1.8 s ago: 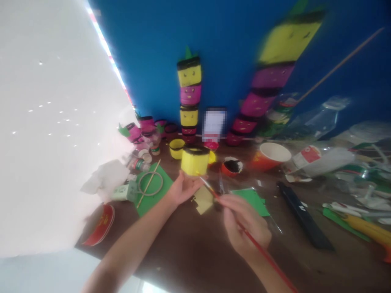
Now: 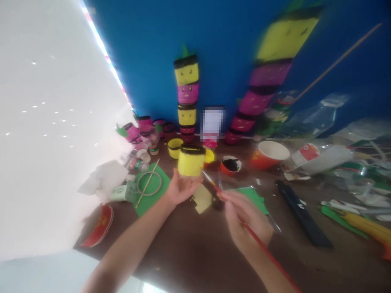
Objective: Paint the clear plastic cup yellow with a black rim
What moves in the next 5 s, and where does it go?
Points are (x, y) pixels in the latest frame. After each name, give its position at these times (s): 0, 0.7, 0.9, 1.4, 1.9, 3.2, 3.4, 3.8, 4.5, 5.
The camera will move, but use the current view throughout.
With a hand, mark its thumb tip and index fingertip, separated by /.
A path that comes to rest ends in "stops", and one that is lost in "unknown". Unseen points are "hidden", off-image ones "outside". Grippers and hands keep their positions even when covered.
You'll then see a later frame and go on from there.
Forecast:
red-handled paintbrush: (246, 225) (264, 217) (253, 203) (237, 169) (260, 195) (243, 206) (245, 210) (243, 212) (242, 211) (245, 209)
left hand: (176, 165)/(197, 167) (169, 163)/(192, 162) stops
right hand: (228, 203)/(221, 199) (234, 185)/(229, 182) (224, 173)/(220, 170) (214, 161)/(210, 161) (231, 173)/(228, 169) (222, 185)/(218, 185) (223, 188)/(219, 190) (222, 190)/(218, 192) (221, 190)/(217, 191) (224, 183)/(220, 181)

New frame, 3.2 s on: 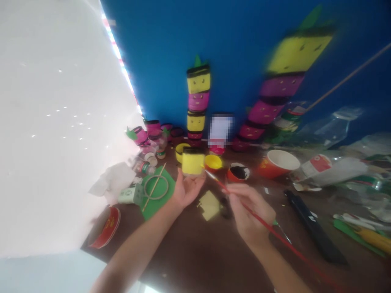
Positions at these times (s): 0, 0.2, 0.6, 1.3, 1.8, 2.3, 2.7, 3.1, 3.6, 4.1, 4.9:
red-handled paintbrush: (257, 217) (259, 221) (257, 223) (255, 222) (259, 220) (259, 219) (257, 220) (256, 221) (258, 221) (257, 223) (258, 226)
right hand: (234, 194)/(230, 194) (235, 197)/(231, 198) (234, 199)/(230, 201) (233, 199)/(229, 200) (237, 193)/(232, 190) (237, 193)/(233, 190) (234, 194)/(230, 193) (235, 198)/(231, 196) (236, 198)/(233, 195) (234, 198)/(229, 196) (234, 202)/(230, 203)

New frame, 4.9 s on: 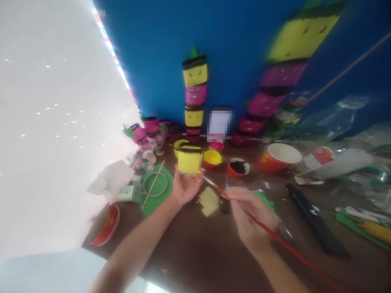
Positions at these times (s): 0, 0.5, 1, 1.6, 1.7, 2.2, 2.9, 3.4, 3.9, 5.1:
red-handled paintbrush: (257, 221) (260, 218) (253, 218) (251, 222) (253, 224) (252, 220) (248, 223) (250, 224) (242, 228) (246, 228)
right hand: (232, 197)/(228, 198) (238, 198)/(233, 192) (233, 197)/(232, 192) (230, 198)/(229, 196) (230, 199)/(228, 199) (231, 197)/(229, 191) (227, 201)/(225, 200) (231, 203)/(228, 200) (223, 205)/(219, 201) (228, 205)/(223, 204)

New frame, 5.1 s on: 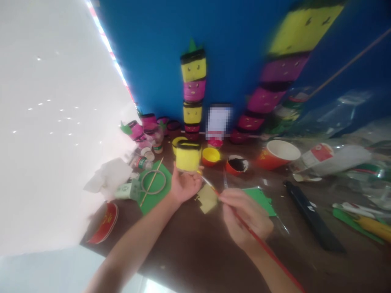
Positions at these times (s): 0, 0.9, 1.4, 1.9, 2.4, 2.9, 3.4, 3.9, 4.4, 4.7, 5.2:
yellow-painted plastic cup with black rim: (188, 158) (191, 161) (191, 161) (187, 157) (197, 160) (197, 160) (198, 160) (197, 159) (192, 158) stops
red-handled paintbrush: (244, 225) (246, 221) (246, 221) (254, 224) (294, 219) (272, 225) (270, 223) (273, 218) (280, 195) (257, 167) (250, 165)
left hand: (180, 163)/(199, 163) (182, 164)/(201, 168) (182, 164)/(201, 168) (179, 163)/(197, 163) (186, 166)/(192, 157) (181, 162)/(197, 160) (179, 162)/(197, 161) (182, 162)/(196, 160) (176, 160)/(198, 159) (173, 160)/(196, 157) (173, 160)/(196, 157)
right hand: (226, 202)/(221, 201) (226, 198)/(222, 193) (228, 200)/(224, 196) (235, 202)/(230, 200) (270, 194)/(269, 187) (255, 201)/(252, 198) (252, 201)/(248, 197) (257, 200)/(252, 194) (236, 170)/(232, 168) (224, 160)/(221, 161) (220, 161)/(219, 162)

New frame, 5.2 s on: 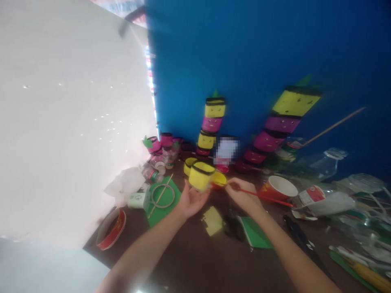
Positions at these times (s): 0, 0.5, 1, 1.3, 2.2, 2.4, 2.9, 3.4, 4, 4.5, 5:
yellow-painted plastic cup with black rim: (201, 177) (206, 180) (207, 181) (207, 182) (209, 184) (208, 183) stops
red-handled paintbrush: (255, 195) (276, 236) (267, 246) (270, 249) (266, 247) (269, 250) (271, 252) (267, 252) (255, 253) stops
left hand: (186, 177)/(205, 178) (191, 181)/(204, 180) stops
right hand: (228, 186)/(227, 187) (258, 214)/(254, 209) (251, 229)/(246, 218) (253, 227)/(246, 217) (248, 227)/(242, 218) (251, 230)/(245, 222) (252, 230)/(245, 223) (250, 231)/(243, 226) (239, 231)/(236, 223) (239, 232)/(235, 226) (241, 232)/(238, 227)

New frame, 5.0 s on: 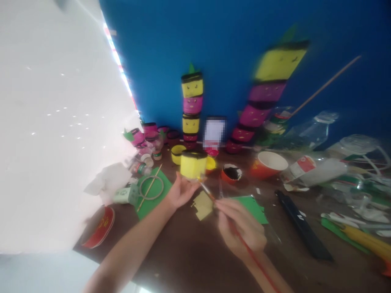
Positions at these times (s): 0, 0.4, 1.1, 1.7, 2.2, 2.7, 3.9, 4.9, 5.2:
red-handled paintbrush: (236, 233) (240, 231) (242, 232) (244, 228) (245, 232) (243, 228) (245, 228) (239, 231) (238, 232)
right hand: (224, 213)/(218, 208) (226, 210)/(220, 205) (228, 211)/(223, 206) (231, 209)/(226, 203) (233, 212)/(227, 208) (231, 209)/(226, 203) (231, 209)/(227, 201) (225, 210)/(220, 202) (223, 212)/(218, 204)

